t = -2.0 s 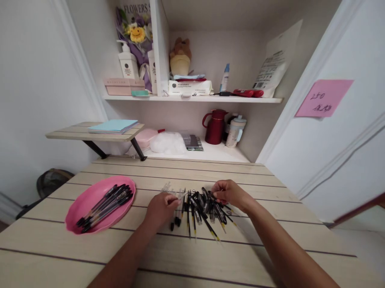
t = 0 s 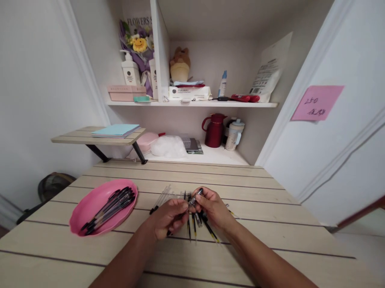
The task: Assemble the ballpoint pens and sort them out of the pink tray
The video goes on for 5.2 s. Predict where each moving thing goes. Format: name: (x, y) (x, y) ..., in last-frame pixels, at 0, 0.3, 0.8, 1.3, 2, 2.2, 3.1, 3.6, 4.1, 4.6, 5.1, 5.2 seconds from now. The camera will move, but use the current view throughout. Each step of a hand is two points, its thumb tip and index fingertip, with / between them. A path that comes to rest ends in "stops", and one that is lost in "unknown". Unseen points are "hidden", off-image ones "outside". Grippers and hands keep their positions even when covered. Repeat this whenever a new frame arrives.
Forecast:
clear ballpoint pen with black end: (183, 212) (190, 213) (187, 220) stops
clear and black pen cap: (197, 197) (200, 196) (218, 183) (213, 197) hidden hidden hidden hidden hidden hidden hidden hidden
left hand: (190, 204)/(192, 213) (197, 208)/(196, 215) (194, 213)/(200, 213) (195, 214)/(193, 216) (195, 212)/(194, 217) (194, 210)/(197, 218) (194, 207)/(197, 215) (193, 209)/(197, 217) (193, 207)/(196, 213) (194, 208)/(193, 215) stops
right hand: (196, 196)/(193, 196) (197, 195)/(197, 202) (213, 181)/(212, 184) (213, 194)/(216, 199) (195, 202)/(197, 204) (197, 202)/(197, 202) (199, 197)/(199, 200) (201, 197)/(199, 197) (196, 196)/(202, 198) (195, 199)/(203, 199) (207, 187)/(215, 189) (208, 189)/(216, 190)

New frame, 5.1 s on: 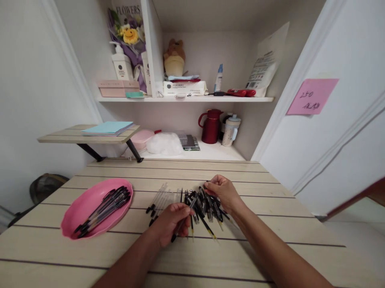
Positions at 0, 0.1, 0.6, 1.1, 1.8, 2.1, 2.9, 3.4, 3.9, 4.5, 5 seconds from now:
clear ballpoint pen with black end: (184, 218) (184, 218) (181, 222) (182, 220) (171, 215) (171, 215) hidden hidden hidden hidden hidden
clear and black pen cap: hidden hidden hidden hidden hidden hidden (207, 184) (209, 194) hidden hidden hidden
thin black ink refill: (197, 196) (197, 196) (200, 194) (203, 191) (217, 204) hidden hidden hidden hidden hidden hidden
left hand: (191, 208)/(193, 214) (191, 208)/(190, 214) (191, 209)/(190, 210) (190, 211)/(190, 213) (155, 190)/(155, 185) unknown
right hand: (203, 184)/(212, 186) (205, 186)/(213, 186) (211, 197)/(214, 202) (213, 177)/(215, 181) (210, 189)/(211, 193) (208, 190)/(209, 194) (208, 179)/(208, 184) (209, 199)/(211, 198) (195, 195)/(201, 203) (196, 196)/(200, 200) (198, 194)/(201, 198)

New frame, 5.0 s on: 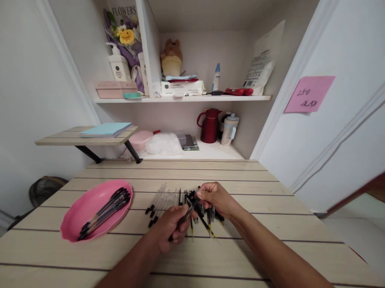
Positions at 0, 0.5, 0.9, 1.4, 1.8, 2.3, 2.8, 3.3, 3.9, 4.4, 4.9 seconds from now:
clear ballpoint pen with black end: (183, 219) (179, 223) (178, 223) (177, 222) (178, 221) (181, 220) (176, 219) (169, 216) (169, 216) hidden hidden
clear ballpoint pen with black end: hidden hidden hidden hidden hidden hidden hidden hidden (110, 204) (183, 212) (179, 219)
clear ballpoint pen with black end: hidden hidden hidden hidden hidden hidden hidden hidden (111, 199) (180, 209) (176, 210)
clear and black pen cap: hidden hidden hidden hidden hidden hidden hidden hidden hidden (194, 196) (225, 175)
thin black ink refill: hidden (205, 193) (214, 186) (229, 206) (228, 225) stops
left hand: (189, 205)/(193, 219) (188, 208)/(193, 225) (187, 209)/(188, 219) (187, 210)/(187, 218) (189, 209)/(186, 216) (195, 218)/(190, 215) (185, 210)/(183, 215) (155, 191)/(155, 190) (110, 201)/(109, 206) (189, 211)/(185, 212) (185, 210)/(184, 216)
right hand: (197, 194)/(200, 198) (212, 180)/(214, 183) (223, 177)/(226, 173) (219, 196)/(217, 190) (227, 205)/(216, 196) (205, 202)/(203, 197) (223, 197)/(218, 197) (224, 195)/(219, 198) (220, 196)/(219, 200) (193, 192)/(192, 192) (222, 170)/(220, 173)

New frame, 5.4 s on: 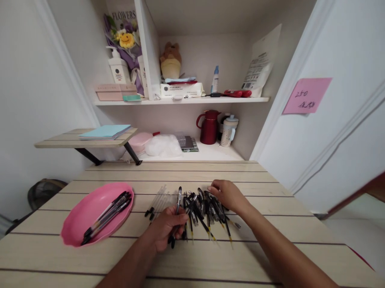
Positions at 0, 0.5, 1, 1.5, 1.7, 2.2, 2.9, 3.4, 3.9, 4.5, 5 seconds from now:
clear ballpoint pen with black end: (179, 223) (182, 224) (184, 221) (183, 223) (181, 222) (182, 223) (179, 222) (181, 221) (176, 216) (176, 222) hidden
clear ballpoint pen with black end: (177, 214) (181, 216) (180, 216) (181, 217) (180, 218) (180, 217) (179, 216) (180, 216) (172, 213) (170, 208) (186, 214)
clear and black pen cap: (180, 194) (184, 195) (184, 196) (185, 197) (185, 198) (184, 196) (182, 197) (184, 197) (178, 195) (176, 193) (195, 198)
thin black ink refill: hidden hidden hidden hidden hidden hidden hidden (195, 199) (215, 180) (210, 202) hidden
left hand: (189, 217)/(182, 217) (191, 216)/(188, 220) (189, 211)/(191, 220) (189, 211)/(191, 222) (188, 211)/(191, 221) (191, 213)/(189, 217) (187, 210)/(188, 219) (188, 210)/(189, 221) (183, 208)/(184, 212) (179, 204)/(177, 212) (193, 217)/(189, 217)
right hand: (207, 191)/(212, 196) (202, 188)/(208, 199) (197, 196)/(199, 200) (197, 200)/(198, 201) (199, 202)/(199, 198) (197, 204)/(198, 202) (204, 205)/(202, 199) (196, 196)/(197, 196) (220, 176)/(222, 176) (205, 195)/(207, 197) (191, 199)/(190, 198)

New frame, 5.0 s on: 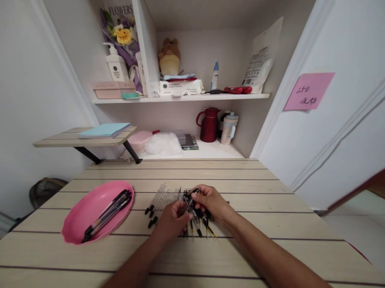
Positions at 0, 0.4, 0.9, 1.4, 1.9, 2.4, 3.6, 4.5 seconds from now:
clear ballpoint pen with black end: (185, 212) (179, 221) (181, 218) (182, 216) (180, 220) (180, 218) (178, 222) (177, 223)
clear and black pen cap: (194, 195) (218, 172) (202, 193) (203, 190) (205, 192) (204, 192) (205, 193) hidden
left hand: (193, 214)/(189, 214) (185, 206)/(190, 220) (189, 208)/(189, 216) (190, 208)/(187, 215) (187, 207)/(188, 222) (188, 209)/(187, 219) (187, 211)/(188, 218) (190, 213)/(189, 218)
right hand: (190, 197)/(190, 196) (216, 174)/(215, 172) (193, 192)/(197, 198) (195, 194)/(196, 195) (197, 198)/(197, 198) (197, 196)/(198, 197) (204, 195)/(202, 198) (210, 188)/(208, 192)

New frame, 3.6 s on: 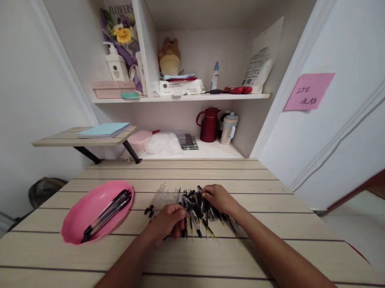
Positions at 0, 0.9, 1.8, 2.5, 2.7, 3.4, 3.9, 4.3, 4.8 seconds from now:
clear ballpoint pen with black end: (177, 222) (177, 223) (159, 208) hidden hidden hidden hidden hidden hidden
clear ballpoint pen with black end: hidden hidden hidden (113, 196) (159, 196) (170, 221) (180, 218) (179, 220) (176, 221)
clear and black pen cap: hidden hidden hidden (122, 184) (170, 184) (207, 187) hidden hidden hidden
left hand: (187, 211)/(188, 218) (189, 213)/(189, 218) (163, 195)/(163, 193) (122, 192)/(120, 196) (163, 197)/(163, 194) (181, 211)/(184, 215) (190, 212)/(187, 218) (187, 205)/(189, 216) (184, 205)/(191, 216)
right hand: (204, 195)/(202, 198) (209, 188)/(208, 192) (207, 194)/(204, 194) (204, 191)/(205, 196) (192, 196)/(192, 196) (205, 188)/(206, 190) (192, 196)/(197, 200) (194, 196)/(194, 196) (196, 199)/(192, 198)

